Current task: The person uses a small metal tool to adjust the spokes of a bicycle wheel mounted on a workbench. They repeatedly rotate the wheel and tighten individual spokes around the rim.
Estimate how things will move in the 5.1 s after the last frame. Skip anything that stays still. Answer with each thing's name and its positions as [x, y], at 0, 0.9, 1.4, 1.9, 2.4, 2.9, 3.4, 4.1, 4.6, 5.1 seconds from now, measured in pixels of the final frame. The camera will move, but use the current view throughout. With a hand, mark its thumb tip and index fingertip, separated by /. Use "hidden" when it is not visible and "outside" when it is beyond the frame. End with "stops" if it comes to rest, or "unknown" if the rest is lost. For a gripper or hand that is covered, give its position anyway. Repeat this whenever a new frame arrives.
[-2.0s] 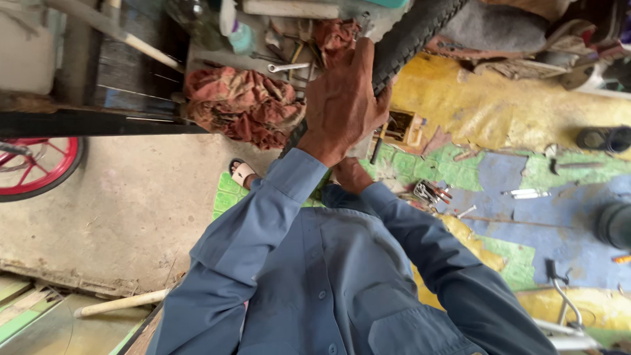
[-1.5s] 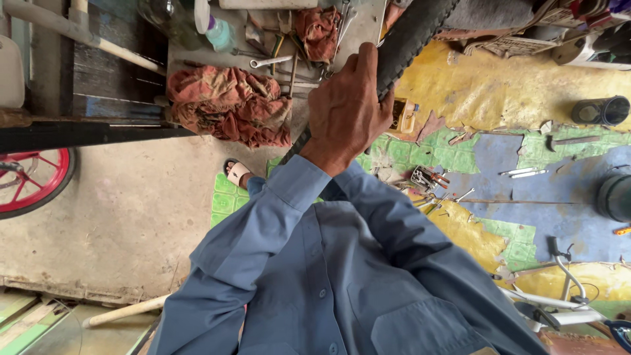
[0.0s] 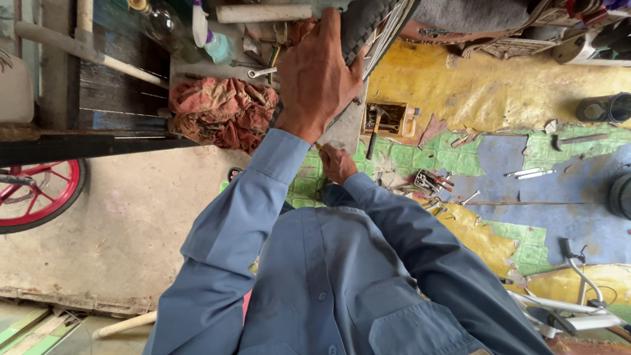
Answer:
spoked wheel with black knobby tire: [363, 47] [356, 49] [354, 47] [354, 48] [356, 45] [354, 53] [322, 67] [325, 68] [334, 65] [345, 61]
small metal tool with yellowish handle: [319, 148] [322, 139] [320, 140] [322, 142] [318, 148] [318, 143] [319, 137] [321, 137] [325, 135] [329, 130]
left hand: [363, 45]/[335, 16] [353, 43]/[322, 13] [353, 48]/[324, 22] [354, 46]/[324, 21] [359, 43]/[328, 13] [349, 43]/[320, 18] [315, 28]/outside [323, 34]/[290, 3] [329, 37]/[295, 3] [337, 44]/[308, 17]
right hand: [319, 150]/[321, 150] [317, 141]/[313, 137] [317, 140]/[316, 141] [322, 139]/[321, 141] [316, 149]/[320, 151] [319, 140]/[322, 142] [317, 139]/[318, 138] [322, 131]/[323, 133] [323, 133]/[324, 132] [327, 134]/[324, 129]

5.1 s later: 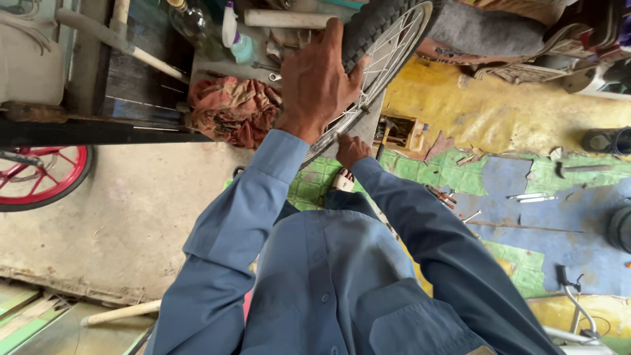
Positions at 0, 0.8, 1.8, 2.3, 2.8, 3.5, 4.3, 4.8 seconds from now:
spoked wheel with black knobby tire: [367, 73] [371, 71] [374, 67] [373, 68] [370, 71] [340, 78] [338, 76] [336, 75]
left hand: [360, 56]/[335, 28] [369, 63]/[342, 37] [371, 59]/[344, 33] [368, 58]/[342, 33] [366, 59]/[342, 35] [343, 35]/[317, 10] [340, 34]/[311, 12] [337, 34]/[308, 18]

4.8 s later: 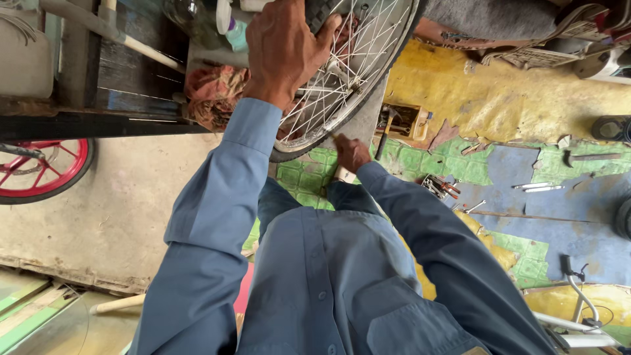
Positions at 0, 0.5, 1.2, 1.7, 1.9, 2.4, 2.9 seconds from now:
spoked wheel with black knobby tire: [335, 63] [336, 63] [336, 64] [347, 61] [354, 62] [365, 59] [366, 56]
small metal tool with yellowish handle: [334, 137] [333, 136] [343, 128] [342, 125] [343, 123] [342, 120] [336, 133]
left hand: [336, 18]/[305, 1] [337, 18]/outside [337, 18]/outside [347, 25]/outside [353, 29]/outside [362, 39]/outside [364, 33]/outside

